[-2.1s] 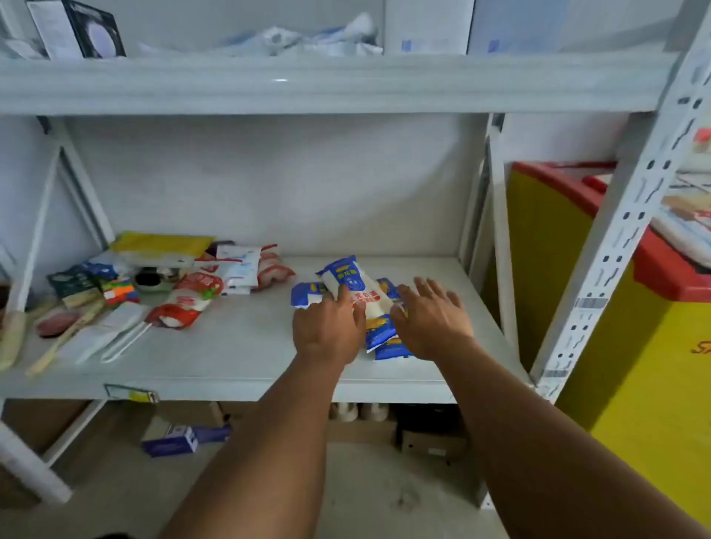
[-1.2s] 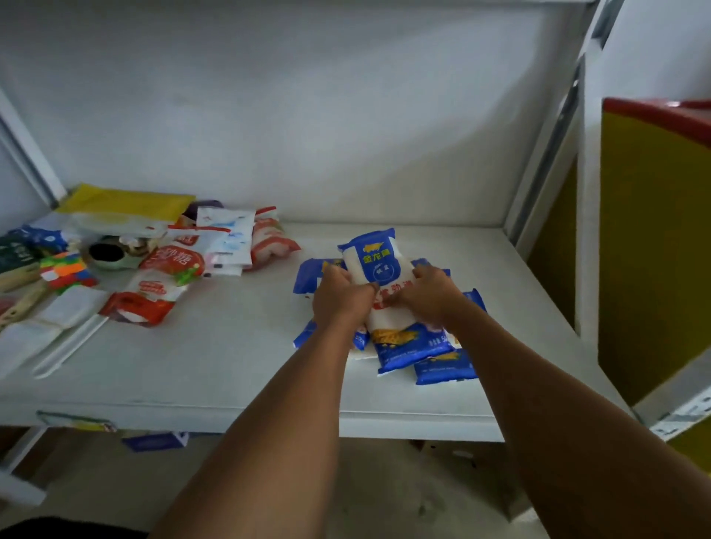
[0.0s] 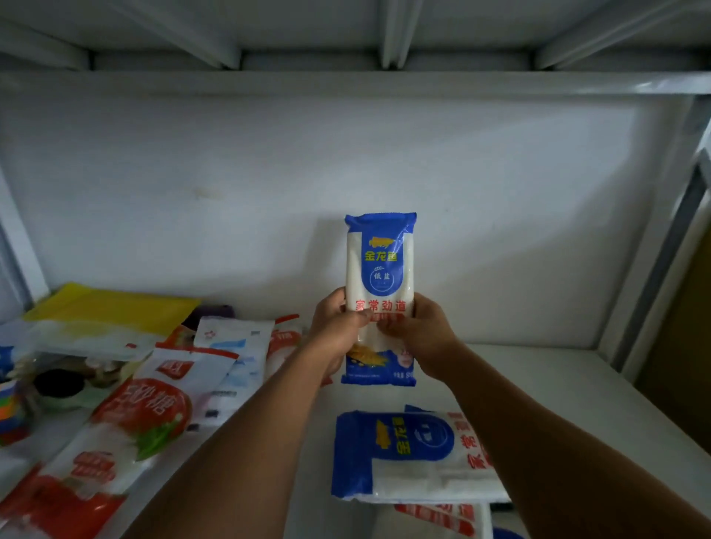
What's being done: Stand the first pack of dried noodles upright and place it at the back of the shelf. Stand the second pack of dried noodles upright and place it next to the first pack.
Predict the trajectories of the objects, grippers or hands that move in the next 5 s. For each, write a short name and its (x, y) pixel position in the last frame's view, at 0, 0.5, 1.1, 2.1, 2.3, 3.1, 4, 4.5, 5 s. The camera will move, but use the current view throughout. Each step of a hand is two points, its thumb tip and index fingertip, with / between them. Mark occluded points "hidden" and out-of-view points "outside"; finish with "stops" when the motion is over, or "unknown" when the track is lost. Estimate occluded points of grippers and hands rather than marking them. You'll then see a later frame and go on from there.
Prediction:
blue and white noodle pack: (380, 300) (355, 295) stops
blue and white noodle pack: (442, 456) (442, 456) (442, 456) (442, 456) (442, 456) (462, 463) (448, 328) (428, 293) (416, 290)
left hand: (373, 309)/(369, 294) (350, 303)/(344, 288) (346, 293)/(336, 283) (396, 364)/(385, 372) (408, 390)/(376, 408) (428, 441)/(422, 449) (443, 329)/(437, 323) (411, 298)/(413, 287) (395, 297)/(393, 286)
right hand: (379, 320)/(382, 307) (360, 311)/(371, 294) (362, 308)/(372, 293) (433, 394)/(435, 408) (438, 418)/(441, 421) (453, 454)/(468, 448) (463, 352)/(461, 350) (428, 319)/(434, 310) (416, 314)/(424, 306)

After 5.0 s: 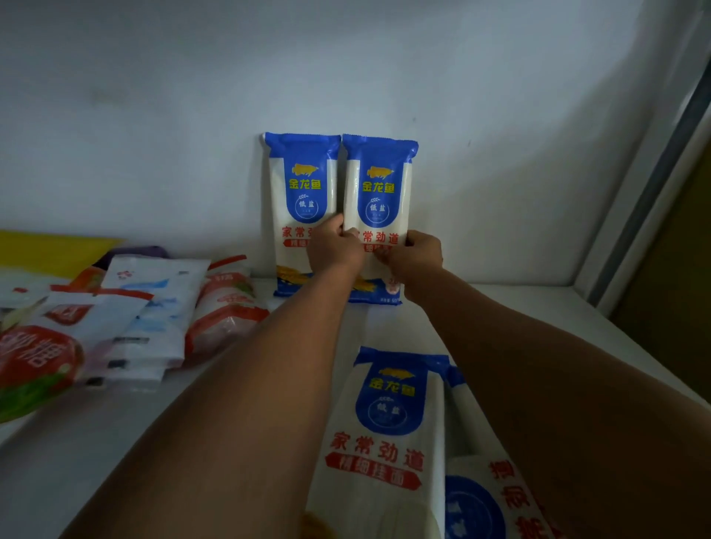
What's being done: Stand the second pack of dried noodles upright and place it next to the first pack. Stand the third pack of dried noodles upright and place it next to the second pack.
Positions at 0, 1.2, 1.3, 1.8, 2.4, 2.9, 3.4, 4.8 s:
blue and white noodle pack: (380, 456) (380, 456) (380, 456) (358, 457) (373, 425) (442, 302) (462, 225) (443, 232)
left hand: (351, 228)/(349, 216) (371, 312)/(351, 322) (359, 332)/(326, 330) (347, 406)/(320, 406) (376, 400)/(380, 411) (439, 282)/(421, 272) (453, 231)/(438, 212) (406, 271)/(408, 263)
right hand: (376, 247)/(386, 240) (427, 366)/(449, 361) (436, 385)/(462, 386) (414, 421)/(427, 404) (387, 415)/(403, 389) (444, 321)/(444, 305) (471, 254)/(464, 232) (453, 266)/(456, 264)

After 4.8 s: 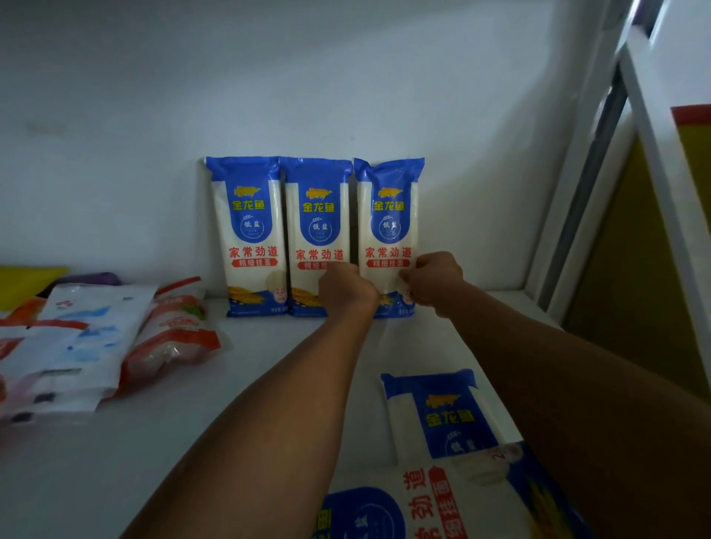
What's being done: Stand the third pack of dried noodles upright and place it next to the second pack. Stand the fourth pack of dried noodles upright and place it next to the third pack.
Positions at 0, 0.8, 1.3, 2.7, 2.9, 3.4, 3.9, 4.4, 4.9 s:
blue and white noodle pack: (433, 500) (433, 500) (402, 523) (491, 293) (512, 272) (471, 239) (452, 230) (451, 233) (458, 232)
left hand: (354, 280)/(357, 272) (391, 298)/(385, 309) (448, 489)/(426, 457) (495, 294)/(479, 300) (501, 270)/(494, 267) (463, 277)/(452, 260) (441, 260)/(426, 252) (434, 263)/(421, 264) (417, 285)/(412, 302)
right hand: (400, 272)/(405, 270) (400, 316)/(413, 305) (438, 425)/(423, 394) (525, 306)/(503, 303) (512, 318)/(483, 296) (475, 272)/(473, 254) (455, 257)/(460, 246) (456, 256)/(464, 249) (483, 316)/(495, 310)

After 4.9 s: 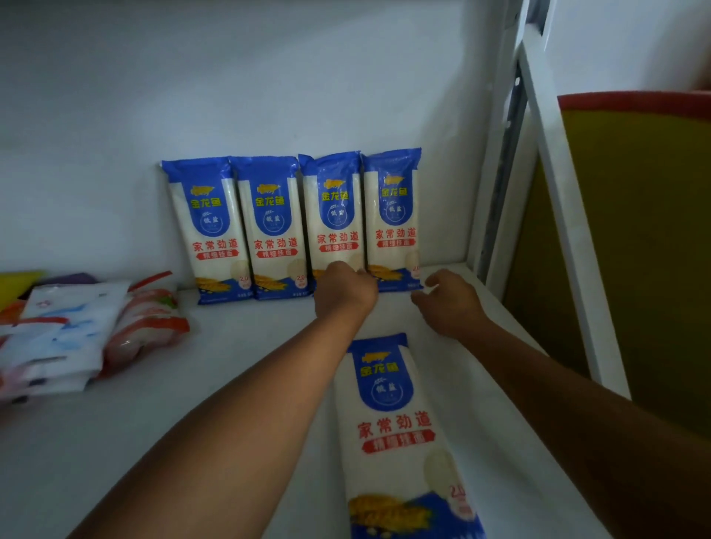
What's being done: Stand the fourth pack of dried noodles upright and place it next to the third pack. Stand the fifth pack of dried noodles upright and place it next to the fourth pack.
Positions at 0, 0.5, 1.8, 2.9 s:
blue and white noodle pack: (397, 436) (396, 431) (453, 220) (448, 215)
left hand: (358, 269)/(357, 284) (363, 357)/(339, 355) (444, 236)/(439, 228) (450, 254)/(438, 251)
right hand: (414, 292)/(427, 285) (406, 380)/(428, 385) (452, 261)/(451, 237) (449, 253)/(464, 239)

